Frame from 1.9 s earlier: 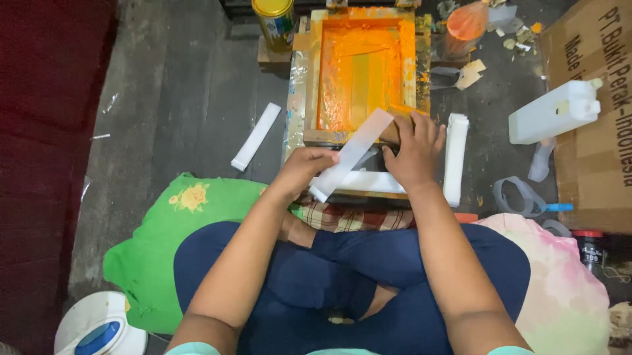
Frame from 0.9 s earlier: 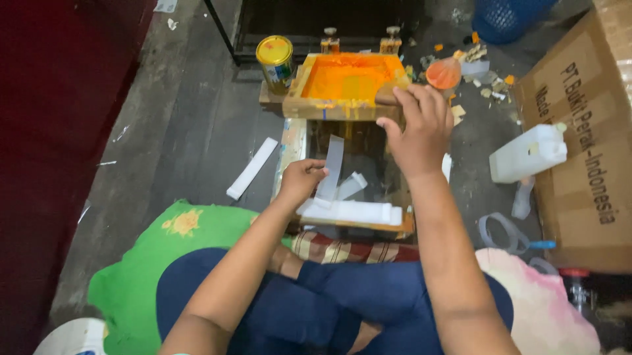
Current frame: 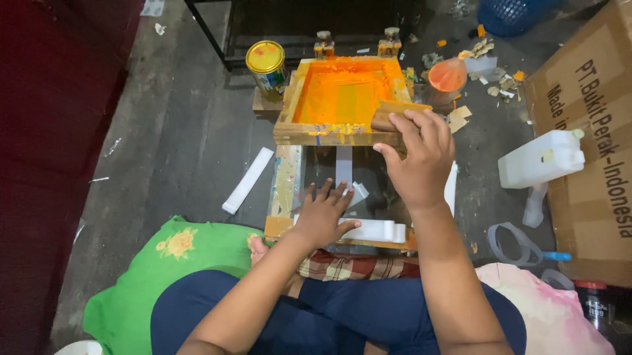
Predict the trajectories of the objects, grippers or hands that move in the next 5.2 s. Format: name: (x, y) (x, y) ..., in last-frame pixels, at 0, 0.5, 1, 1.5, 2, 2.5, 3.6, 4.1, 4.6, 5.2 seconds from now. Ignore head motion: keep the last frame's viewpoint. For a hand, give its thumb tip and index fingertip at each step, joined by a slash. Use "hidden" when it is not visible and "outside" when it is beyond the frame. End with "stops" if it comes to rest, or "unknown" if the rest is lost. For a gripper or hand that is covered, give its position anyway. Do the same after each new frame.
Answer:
translucent plastic strip: (344, 166) (345, 191) hidden hidden hidden hidden hidden hidden hidden hidden
wooden printing screen with orange ink: (346, 99) (346, 117) (345, 127) stops
wooden squeegee: (399, 116) (390, 157) (380, 179) (381, 159) (347, 119) (348, 169) (349, 122) (348, 178) (348, 180) (351, 128)
left hand: (361, 222)/(351, 192) (328, 230)/(327, 195) (312, 229)/(305, 199) (314, 205)/(302, 180) (306, 188)/(293, 162) (305, 196)/(292, 168) (308, 188)/(293, 163) (305, 198)/(293, 169) (305, 201)/(292, 170) (305, 194)/(292, 164)
right hand: (378, 144)/(393, 117) (375, 180)/(381, 144) (369, 199)/(371, 160) (380, 168)/(369, 155) (346, 130)/(333, 117) (349, 180)/(337, 161) (348, 128)/(344, 124) (346, 194)/(342, 171) (342, 199)/(336, 169) (348, 137)/(340, 126)

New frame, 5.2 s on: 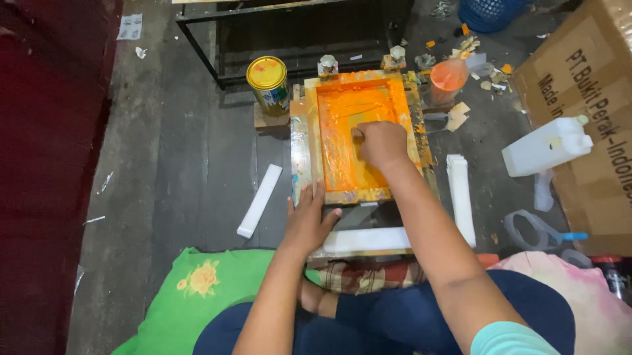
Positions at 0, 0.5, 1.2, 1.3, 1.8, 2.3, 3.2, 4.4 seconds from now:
wooden squeegee: (369, 136) (368, 155) (377, 189) (378, 188) (369, 133) (369, 153) (364, 136) (369, 136)
left hand: (341, 210)/(320, 181) (337, 211)/(321, 181) (347, 244)/(325, 208) (346, 242)/(324, 208) (342, 212)/(319, 184) (350, 222)/(324, 188) (342, 210)/(320, 179) (343, 213)/(321, 183)
right hand: (367, 146)/(357, 135) (368, 171)/(356, 141) (374, 200)/(367, 183) (373, 196)/(368, 182) (364, 135)/(366, 138) (373, 168)/(358, 143) (370, 142)/(360, 135) (374, 144)/(363, 132)

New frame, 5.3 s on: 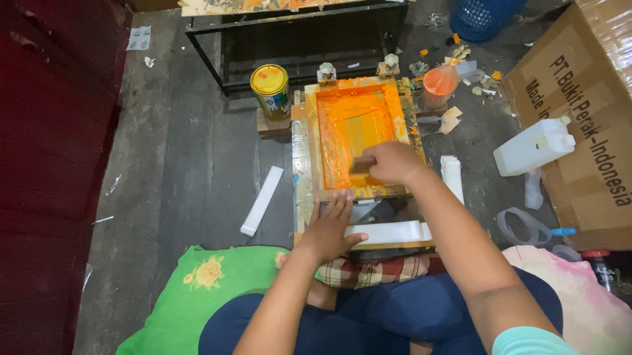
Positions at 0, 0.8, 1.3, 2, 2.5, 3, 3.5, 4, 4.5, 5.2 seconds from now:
wooden squeegee: (369, 164) (369, 175) (365, 147) (369, 178) (363, 144) (363, 155) (368, 175) (365, 143) (370, 178) (366, 142)
left hand: (370, 234)/(351, 200) (360, 225)/(340, 193) (349, 215)/(331, 188) (358, 224)/(340, 192) (354, 218)/(338, 191) (352, 219)/(333, 189) (358, 225)/(342, 193) (349, 217)/(327, 187) (361, 225)/(339, 191) (353, 220)/(329, 188)
right hand: (378, 169)/(363, 159) (378, 180)/(363, 169) (375, 149)/(373, 152) (372, 188)/(360, 176) (368, 151)/(363, 144) (368, 166)/(357, 147) (371, 181)/(367, 176) (369, 157)/(361, 139) (376, 185)/(367, 176) (372, 152)/(364, 138)

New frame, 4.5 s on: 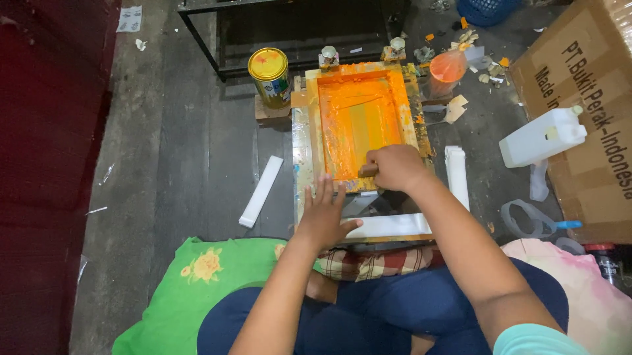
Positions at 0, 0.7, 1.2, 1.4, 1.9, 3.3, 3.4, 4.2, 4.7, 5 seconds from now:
wooden squeegee: (375, 170) (371, 133) (373, 164) (374, 165) (368, 139) (368, 141) (370, 147) (371, 136) (372, 136) (372, 157)
left hand: (365, 219)/(343, 184) (357, 214)/(332, 180) (362, 222)/(340, 184) (367, 230)/(347, 186) (355, 218)/(330, 176) (345, 213)/(326, 175) (352, 214)/(334, 179) (347, 205)/(327, 174) (356, 211)/(334, 177) (362, 215)/(342, 180)
right hand: (381, 178)/(372, 168) (377, 143)/(369, 128) (381, 173)/(368, 159) (379, 169)/(373, 168) (371, 148)/(364, 133) (369, 156)/(363, 139) (373, 160)/(366, 144) (372, 153)/(366, 134) (370, 150)/(361, 127) (372, 173)/(361, 152)

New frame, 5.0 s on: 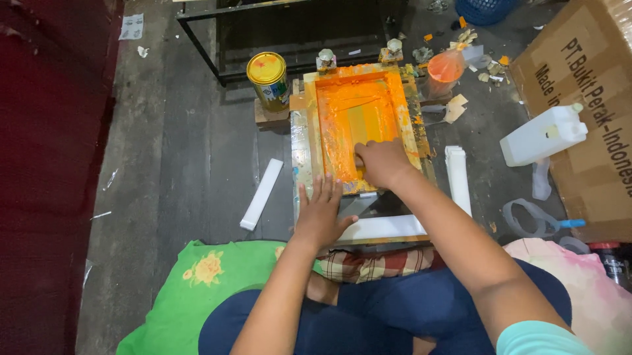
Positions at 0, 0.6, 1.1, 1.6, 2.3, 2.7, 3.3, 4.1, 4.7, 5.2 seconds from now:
wooden printing screen with orange ink: (358, 128) (358, 128) (358, 128) (358, 128) (358, 128) (358, 128) (365, 130) (373, 118) stops
wooden squeegee: (370, 158) (366, 134) (370, 163) (369, 146) (378, 175) (422, 170) (418, 169) (437, 149) (448, 142) (445, 145)
left hand: (360, 216)/(340, 181) (347, 208)/(327, 176) (354, 219)/(334, 181) (352, 216)/(333, 181) (352, 216)/(336, 182) (348, 214)/(331, 181) (337, 200)/(316, 184) (338, 199)/(331, 193) (385, 198)/(383, 179) (384, 214)/(385, 191)
right hand: (370, 174)/(359, 153) (368, 141)/(361, 138) (369, 172)/(365, 164) (369, 152)/(365, 147) (383, 184)/(372, 172) (431, 184)/(412, 164) (403, 197)/(401, 155) (406, 176)/(415, 150) stops

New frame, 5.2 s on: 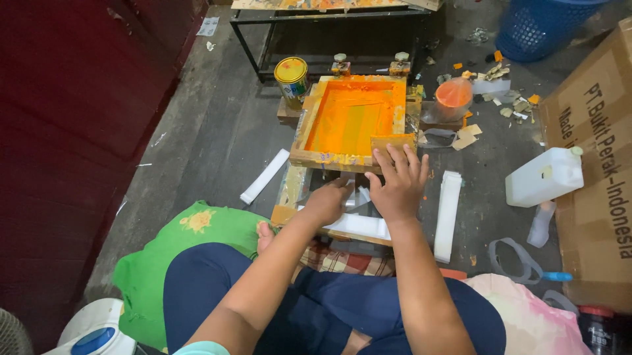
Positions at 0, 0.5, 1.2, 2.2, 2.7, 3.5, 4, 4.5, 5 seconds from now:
translucent plastic strip: (349, 185) (347, 183) (312, 184) (335, 189) (339, 187) (316, 178) (309, 176) (297, 177) (277, 181)
wooden printing screen with orange ink: (354, 121) (353, 122) (346, 127) (337, 125) stops
wooden squeegee: (392, 149) (390, 151) (380, 166) (371, 165) stops
left hand: (344, 207)/(352, 188) (341, 206)/(349, 197) (276, 181)/(286, 180) (298, 185)/(313, 190) (296, 184)/(310, 192) (278, 170)/(290, 175) (269, 168)/(281, 166) (283, 177)/(298, 163) (309, 184)/(318, 176)
right hand: (369, 173)/(376, 154) (368, 175)/(375, 156) (368, 190)/(366, 170) (305, 199)/(305, 179) (320, 190)/(319, 180) (347, 175)/(344, 167) (351, 172)/(342, 166) (341, 179)/(335, 171) (318, 192)/(315, 187)

